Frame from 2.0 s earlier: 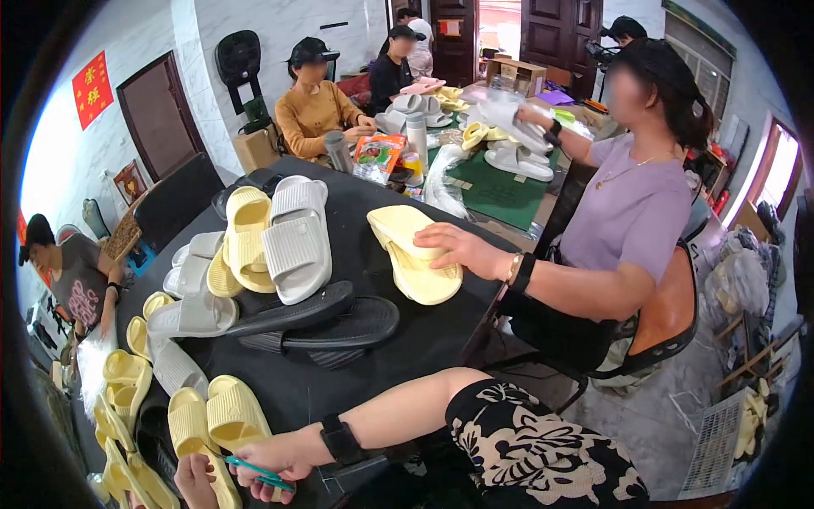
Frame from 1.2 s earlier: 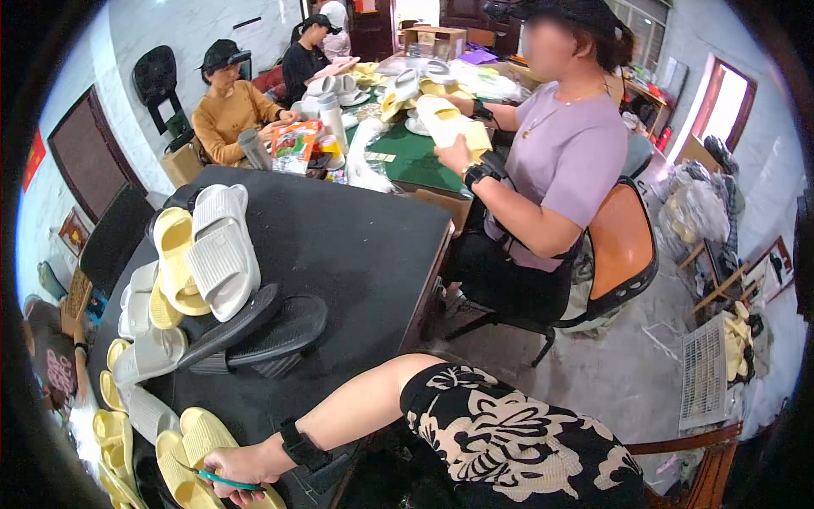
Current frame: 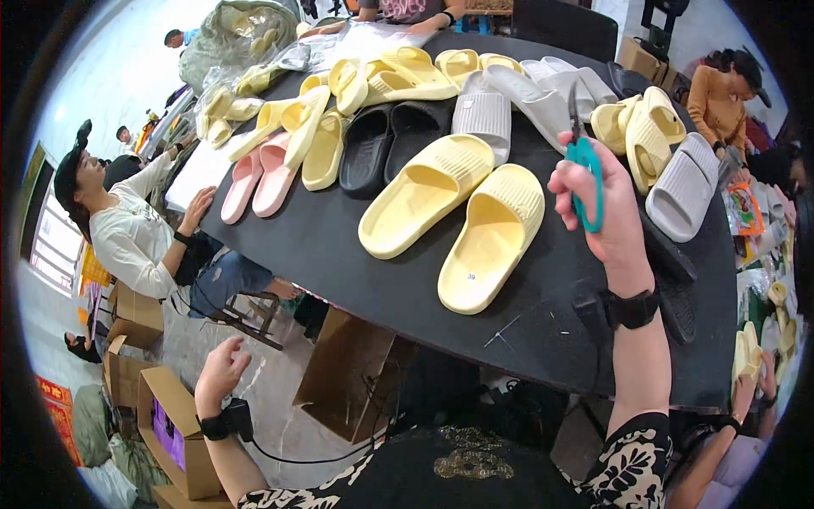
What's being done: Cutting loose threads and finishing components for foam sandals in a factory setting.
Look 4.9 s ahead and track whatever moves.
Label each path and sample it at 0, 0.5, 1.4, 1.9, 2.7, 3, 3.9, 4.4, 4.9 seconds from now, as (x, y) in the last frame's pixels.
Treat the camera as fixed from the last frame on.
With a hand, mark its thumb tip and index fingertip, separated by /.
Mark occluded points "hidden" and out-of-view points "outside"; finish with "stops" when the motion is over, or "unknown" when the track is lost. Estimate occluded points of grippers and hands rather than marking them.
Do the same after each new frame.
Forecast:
teal-handled scissors: (582, 165) (538, 182) (539, 181) (606, 157) (595, 166) (627, 175) (700, 247) (649, 237) (597, 238)
yellow foam sandal: (425, 193) (425, 194) (390, 198) (331, 157) (474, 112) (486, 139) (688, 174) (708, 255) (708, 255)
yellow foam sandal: (492, 238) (492, 238) (493, 228) (525, 144) (543, 137) (583, 157) (721, 208) (712, 304) (712, 304)
left hand: (245, 352)/(242, 347) (370, 209)/(369, 195) (367, 246)/(375, 221) (378, 208)/(372, 182) (473, 166)/(474, 150) (363, 109)/(392, 114) (645, 188)/(656, 176) (427, 121)/(423, 116) (355, 124)/(350, 113)
right hand: (566, 163)/(560, 144) (529, 189)/(544, 161) (534, 185)/(536, 157) (597, 147)/(609, 135) (591, 164)/(607, 149) (619, 174)/(632, 156) (704, 241)/(687, 201) (647, 233)/(638, 192) (588, 237)/(584, 204)

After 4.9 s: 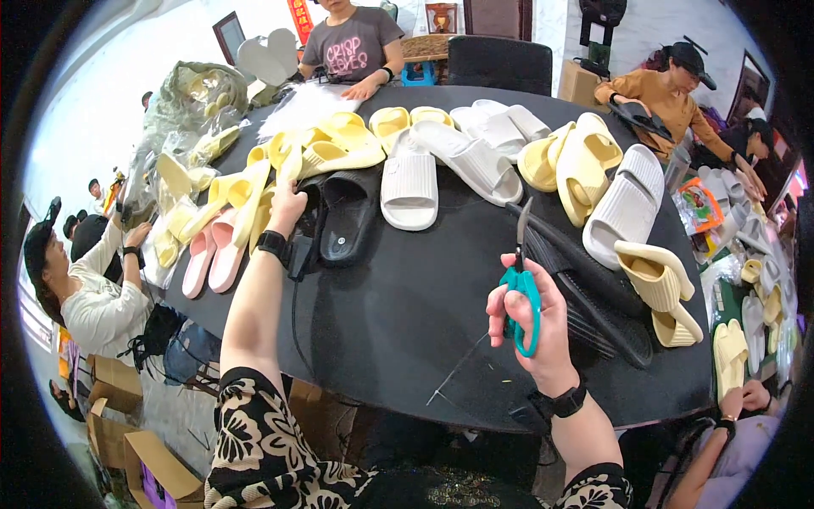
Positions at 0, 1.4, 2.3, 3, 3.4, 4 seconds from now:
teal-handled scissors: (520, 290) (513, 297) (484, 292) (482, 292) (481, 292) (516, 281)
yellow foam sandal: (337, 155) (429, 266) (429, 266) (429, 266) (429, 266) (419, 286)
yellow foam sandal: (350, 134) (500, 259) stops
left hand: (299, 194)/(294, 183) (441, 203)/(440, 206) (338, 306)/(341, 305) (297, 396)/(299, 387) (350, 313)/(357, 297) (423, 242)/(433, 220)
right hand: (508, 292)/(505, 258) (520, 294)/(481, 276) (474, 288)/(456, 279) (476, 289)/(460, 279) (475, 293)/(460, 276) (503, 273)/(490, 247)

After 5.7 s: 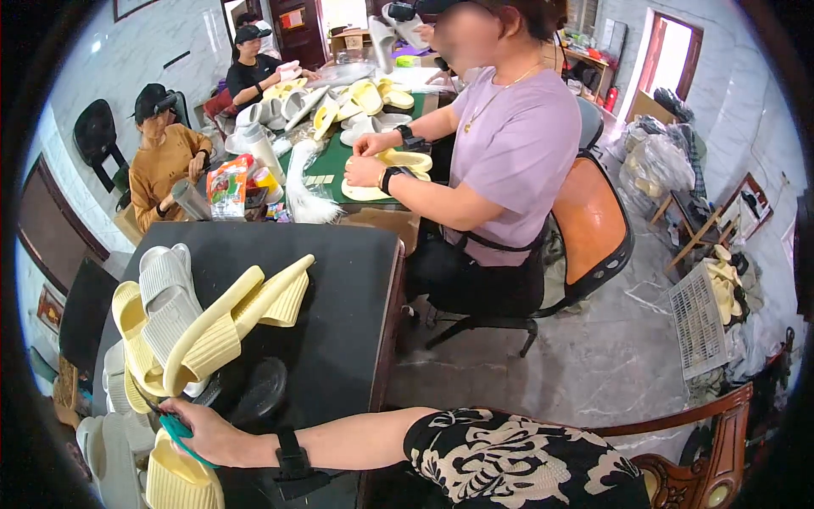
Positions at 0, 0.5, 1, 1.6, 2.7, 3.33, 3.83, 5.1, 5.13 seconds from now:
teal-handled scissors: (177, 433) (180, 443) (188, 466) (204, 453) (193, 460) (194, 462) (195, 449) hidden hidden
yellow foam sandal: hidden hidden hidden outside (112, 442) (121, 396) (121, 383) (165, 365) (165, 365)
yellow foam sandal: (182, 473) (174, 480) (192, 498) outside (96, 386) (104, 358) (109, 351) (150, 321) (150, 321)
light grey foam sandal: (112, 461) (112, 461) (112, 461) (112, 461) (112, 461) (112, 461) (112, 461) (115, 443) (116, 439)
light grey foam sandal: (90, 443) (90, 443) (90, 443) (90, 443) (90, 443) (90, 443) (90, 443) (85, 423) (85, 420)
right hand: (175, 441)/(160, 410) (180, 451)/(162, 413) (188, 471)/(165, 436) (201, 470)/(182, 435) (185, 477)/(169, 448) (182, 475)/(168, 451) (178, 454)/(166, 430) unknown

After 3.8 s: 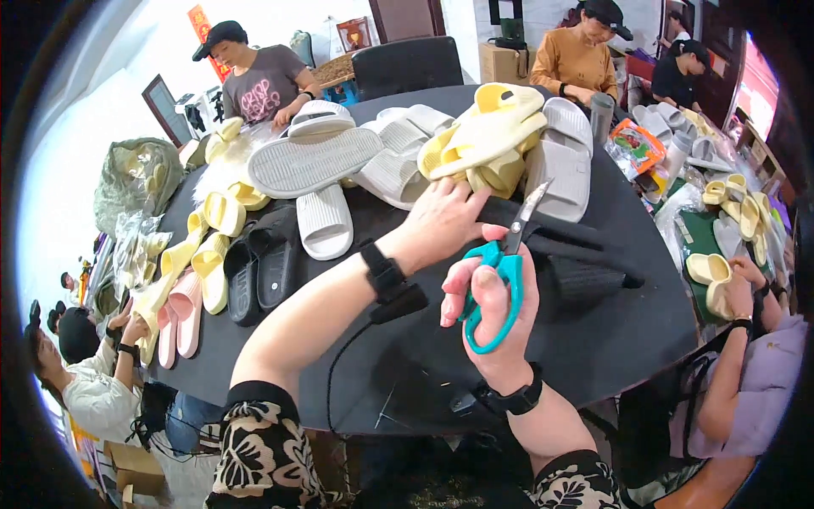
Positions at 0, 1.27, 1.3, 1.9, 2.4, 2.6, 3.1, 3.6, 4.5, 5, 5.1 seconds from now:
teal-handled scissors: (499, 277) hidden hidden (481, 274) (518, 346) (532, 362) (458, 452) (422, 469) (420, 474) (414, 462) (417, 462)
yellow foam sandal: (473, 146) (499, 181) stops
yellow foam sandal: (499, 121) (532, 153) stops
light grey foam sandal: (314, 162) (347, 148) (353, 148) (323, 191) (349, 270) (348, 321) (339, 366) stops
light grey foam sandal: (320, 121) (337, 107) (341, 107) (312, 122) (441, 235) (444, 300) (411, 363) stops
left hand: (484, 229)/(486, 191) (313, 122)/(310, 125) (317, 117)/(313, 123) (279, 115)/(288, 126) (400, 195)/(392, 195) (409, 281)/(421, 269) (337, 386)/(352, 371) (327, 399)/(332, 383) (316, 418)/(317, 405) (318, 425)/(317, 412) (317, 426)/(315, 413)

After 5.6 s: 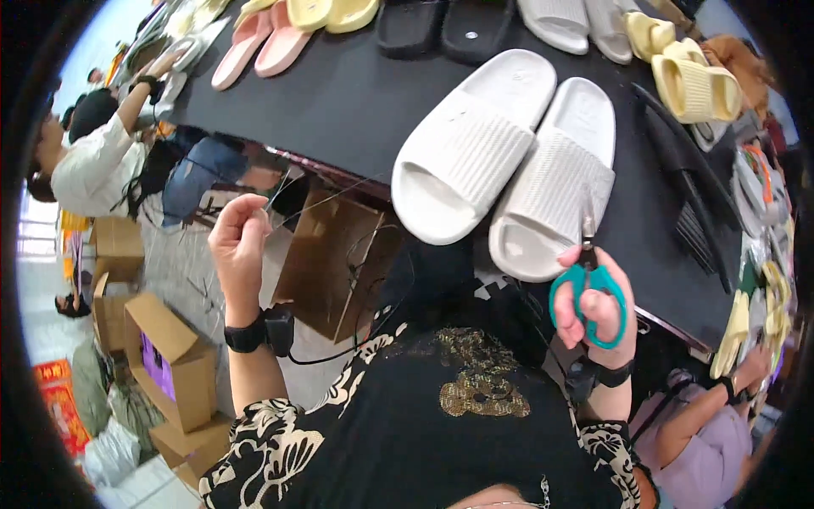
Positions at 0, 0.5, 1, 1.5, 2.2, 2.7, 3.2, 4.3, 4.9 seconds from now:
teal-handled scissors: (588, 282) (608, 278) (584, 281) (631, 297) (707, 326) (725, 328) (743, 304) (766, 239) (720, 222)
light grey foam sandal: (471, 144) (471, 144) (495, 139) (481, 102) (427, 70) (536, 49) (584, 53) (755, 155) (755, 155)
light grey foam sandal: (556, 178) (556, 178) (572, 184) (594, 201) (613, 220) (651, 255) (686, 224) (745, 193) (745, 193)
grey ribbed foam sandal: (555, 20) (555, 20) (555, 20) (555, 20) (555, 20) (555, 20) hidden (555, 9) (573, 41)
left hand: (255, 219)/(260, 202) (320, 227)/(314, 206) (429, 228)/(447, 219) (376, 186)/(391, 161) (309, 34)/(347, 11) outside outside outside (593, 16)/outside
right hand: (585, 293)/(561, 258) (589, 285)/(591, 244) (557, 285)/(594, 255) (609, 294)/(638, 269) (685, 329)/(717, 285) (705, 339)/(730, 294) (739, 316)/(736, 271) (782, 248)/(762, 198) (715, 227)/(700, 188)

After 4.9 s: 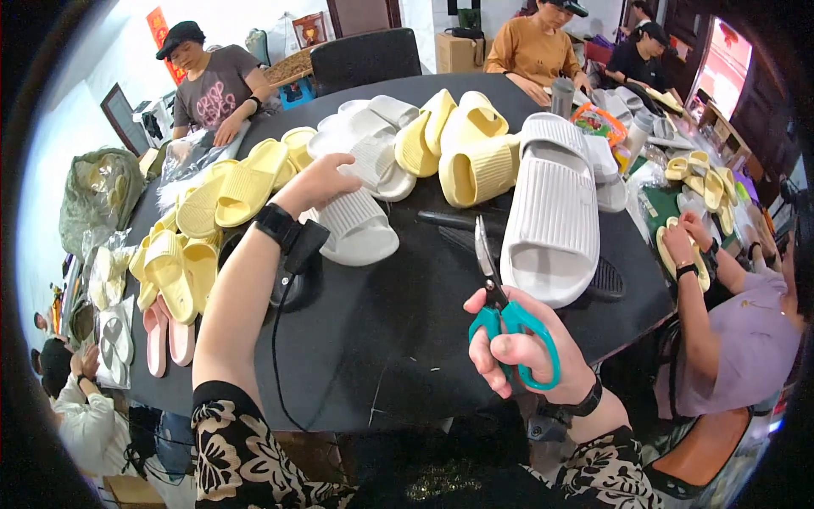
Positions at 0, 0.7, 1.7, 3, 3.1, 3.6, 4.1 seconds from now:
teal-handled scissors: (504, 321) (487, 337) (456, 352) (370, 355) (367, 355) (381, 356) (353, 338)
grey ribbed foam sandal: (352, 223) (333, 233) (306, 317) (330, 382) stops
grey ribbed foam sandal: (375, 165) (370, 174) (341, 224) (347, 282) stops
left hand: (354, 185)/(347, 164) (353, 187)/(337, 174) (293, 236)/(288, 228) (303, 311)/(303, 316) (298, 310)/(298, 315) (313, 306)/(316, 307) (295, 299)/(299, 299)
right hand: (491, 341)/(471, 308) (474, 356)/(450, 327) (444, 372)/(417, 339) (349, 370)/(339, 351) (348, 363)/(334, 345) (365, 354)/(357, 358) (331, 340)/(337, 347)

